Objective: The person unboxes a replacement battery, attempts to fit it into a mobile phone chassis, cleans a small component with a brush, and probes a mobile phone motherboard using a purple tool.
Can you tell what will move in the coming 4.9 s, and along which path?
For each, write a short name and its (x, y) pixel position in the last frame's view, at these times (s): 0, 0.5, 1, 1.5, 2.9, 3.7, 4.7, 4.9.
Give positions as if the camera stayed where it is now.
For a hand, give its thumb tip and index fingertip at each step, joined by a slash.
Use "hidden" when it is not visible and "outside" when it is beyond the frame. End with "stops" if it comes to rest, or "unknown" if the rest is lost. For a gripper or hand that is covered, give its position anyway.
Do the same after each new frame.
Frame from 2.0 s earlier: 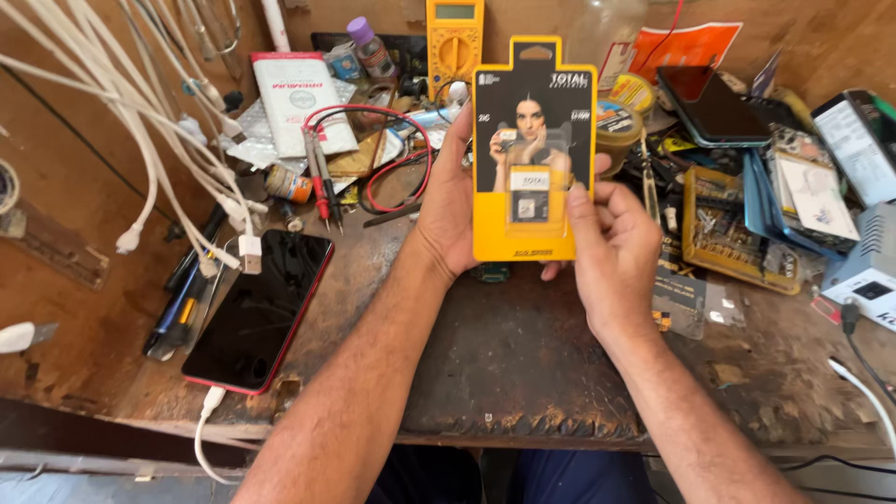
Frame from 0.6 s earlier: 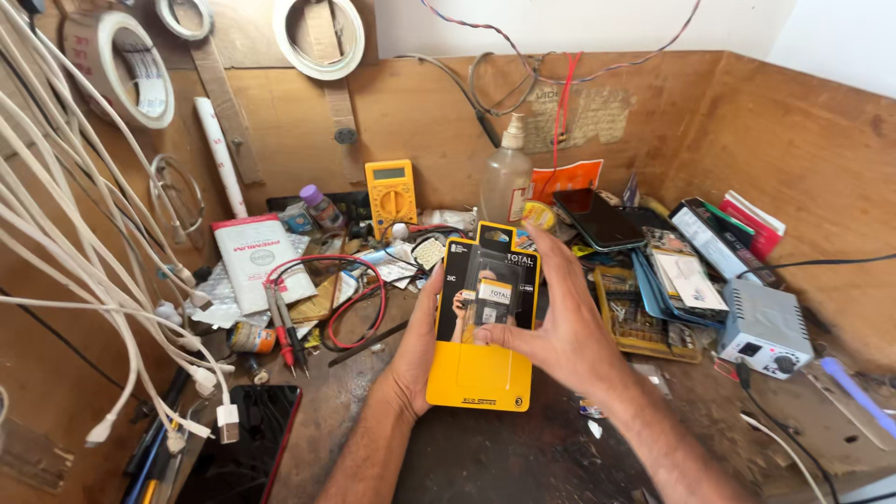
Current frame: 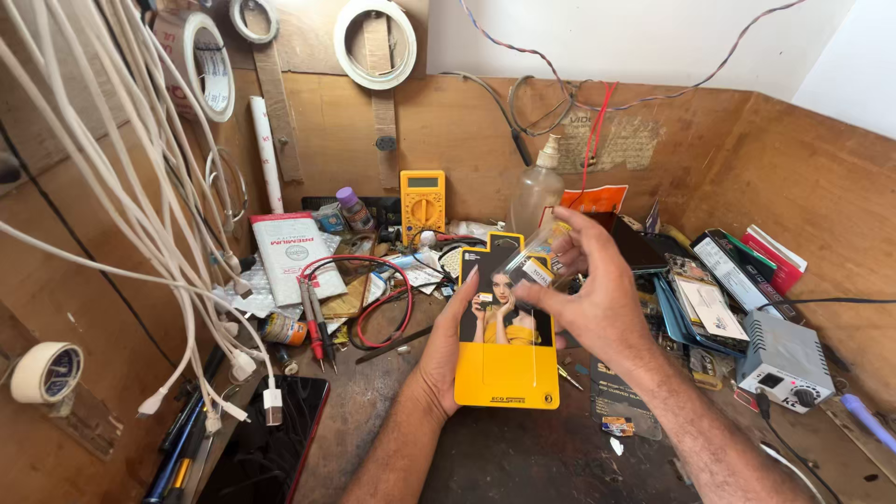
yellow and black battery packaging card: (507, 326) (512, 324) (510, 328) (505, 323) (611, 315) stops
clear plastic blister tray: (540, 259) (505, 271) (511, 283) (512, 280) (647, 286) (626, 283) stops
small black, white and yellow battery: (533, 276) (513, 283) (517, 295) (525, 304) (687, 294) (513, 333) (530, 340) (531, 333)
phone circuit board with screen and keypad: (474, 391) (474, 391) (474, 391) (474, 391) (474, 391) (473, 346) (452, 337) (454, 335)
left hand: (472, 272)/(541, 292) (491, 287)/(509, 289) (492, 292)/(508, 296) (487, 293)/(499, 292) (449, 290)/(445, 287) (487, 357)/(440, 330) (450, 328)/(439, 319) (450, 326)/(434, 309)
right hand: (524, 295)/(558, 216) (521, 272)/(521, 244) (531, 318)/(536, 261) (508, 317)/(518, 296) (657, 282)/(688, 282) (512, 341)/(512, 328) (545, 331)/(534, 316) (548, 330)/(535, 320)

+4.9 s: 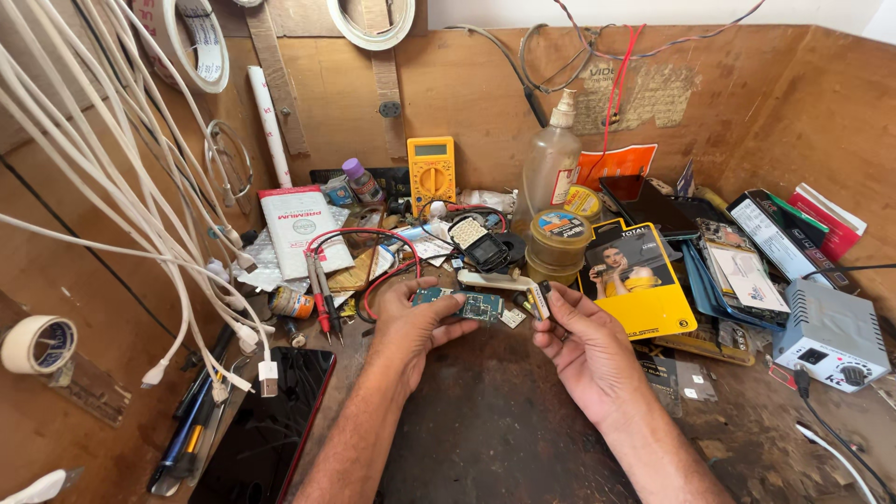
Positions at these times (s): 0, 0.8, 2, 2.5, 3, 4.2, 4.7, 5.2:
small black, white and yellow battery: (540, 301) (532, 299) (466, 287) (471, 293) (474, 298) (482, 293) (486, 290) (542, 275)
phone circuit board with screen and keypad: (458, 304) (471, 318) (474, 332) (474, 332) (474, 332) (474, 332) (474, 332) (483, 328)
left hand: (456, 294)/(441, 278) (472, 313)/(463, 295) (461, 284)/(471, 265) (464, 290)/(477, 275) (466, 292)/(479, 276) (472, 297)/(472, 276) (475, 296)/(469, 271) (497, 341)/(480, 298)
right hand: (558, 298)/(545, 288) (552, 300)/(541, 285) (502, 277)/(496, 273) (494, 295)/(492, 290) (494, 296)/(493, 301) (503, 281)/(507, 271) (499, 291)/(497, 288) (550, 269)/(547, 267)

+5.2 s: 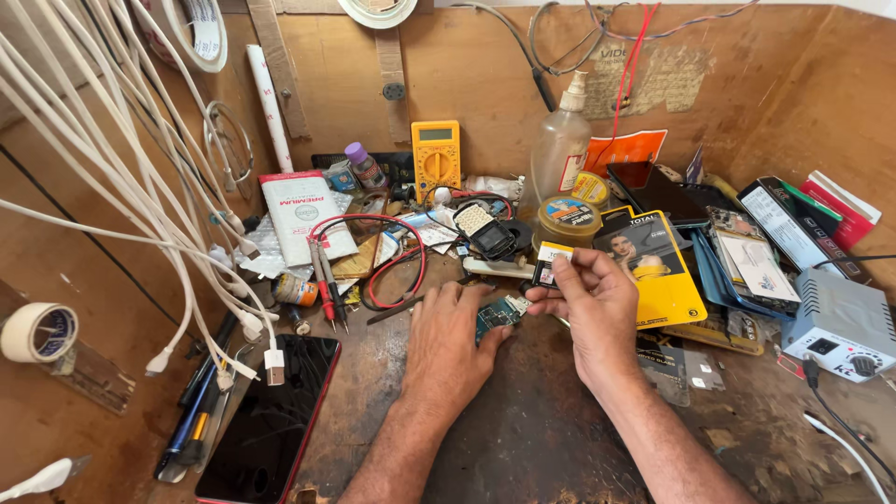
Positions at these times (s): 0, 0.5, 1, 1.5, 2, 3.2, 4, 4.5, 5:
small black, white and yellow battery: (552, 266) (548, 264) (537, 267) (526, 271) (527, 278) (524, 278) (504, 280) (496, 301) (496, 304)
phone circuit board with screen and keypad: (491, 319) (479, 307) (466, 289) (462, 287) (470, 267) (468, 289) (474, 300) (484, 310) (486, 314)
left hand: (504, 333)/(487, 289) (491, 321)/(482, 293) (454, 264)/(475, 249) (449, 273)/(461, 257) (480, 286)/(460, 252) (451, 272)/(480, 257) (457, 281)/(480, 269) (468, 286)/(496, 280) (472, 287)/(502, 279)
right hand: (560, 260)/(556, 257) (548, 270)/(547, 260) (539, 273)/(530, 259) (532, 276)/(527, 260) (535, 276)/(530, 251) (542, 270)/(527, 247) (519, 289)/(519, 259) (519, 285)/(512, 279) (514, 287)/(510, 280)

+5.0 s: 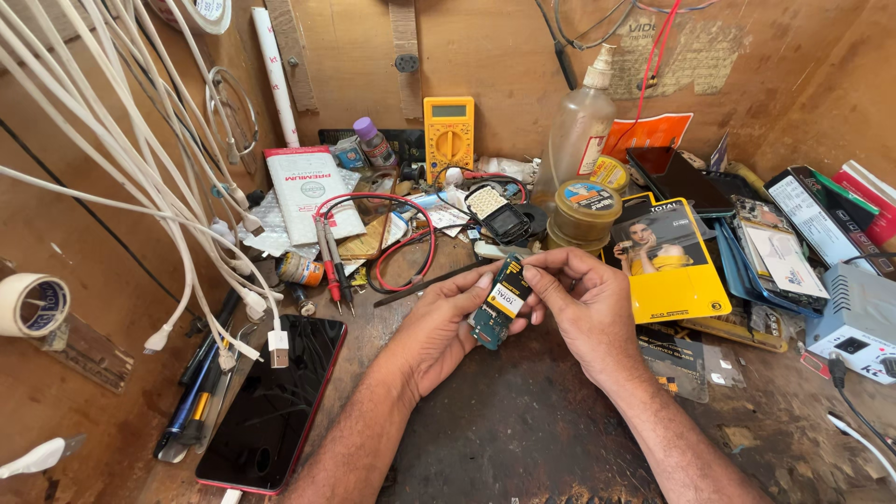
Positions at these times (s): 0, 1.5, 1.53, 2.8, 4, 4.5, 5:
left hand: (486, 273)/(516, 266) (471, 271)/(498, 262) stops
right hand: (530, 275)/(525, 267) (513, 305)/(508, 263) (513, 305)/(508, 263) (513, 317)/(505, 265) (516, 319)/(513, 267) (514, 320)/(514, 274) (516, 317)/(514, 275)

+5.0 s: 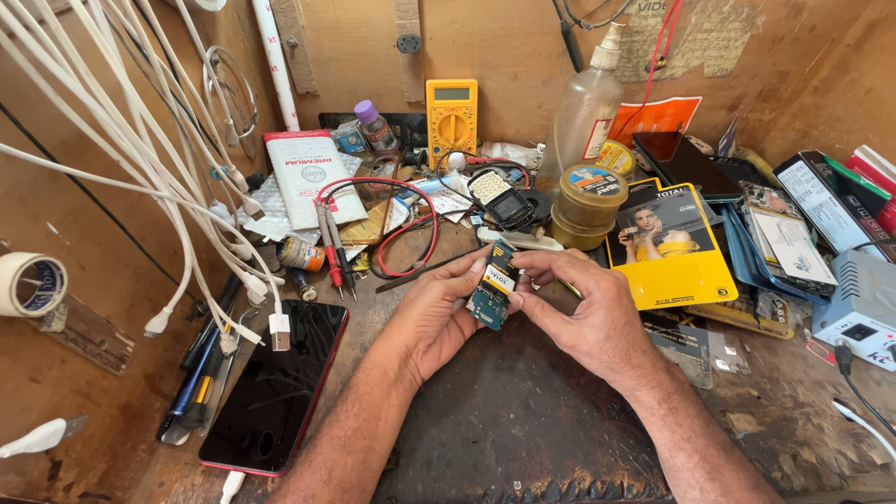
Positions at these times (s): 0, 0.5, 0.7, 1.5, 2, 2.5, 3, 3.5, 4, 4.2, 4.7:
small black, white and yellow battery: (500, 274) (499, 277) (500, 276) (514, 263) hidden hidden hidden hidden hidden hidden hidden
phone circuit board with screen and keypad: (494, 286) (493, 287) (494, 286) (502, 277) (535, 244) (556, 233) (544, 231) (539, 236) stops
left hand: (478, 262)/(501, 246) (481, 266)/(500, 246) (480, 262)/(501, 246) (474, 246)/(508, 259) (489, 228)/(520, 235) (515, 229)/(516, 202) (520, 258)/(521, 216) (519, 259)/(518, 220) stops
right hand: (518, 302)/(516, 259) (513, 300)/(520, 262) (506, 305)/(521, 267) (522, 275)/(546, 264) (567, 245)/(570, 244) (585, 239)/(558, 237) (574, 236)/(546, 237) (568, 242)/(544, 241) stops

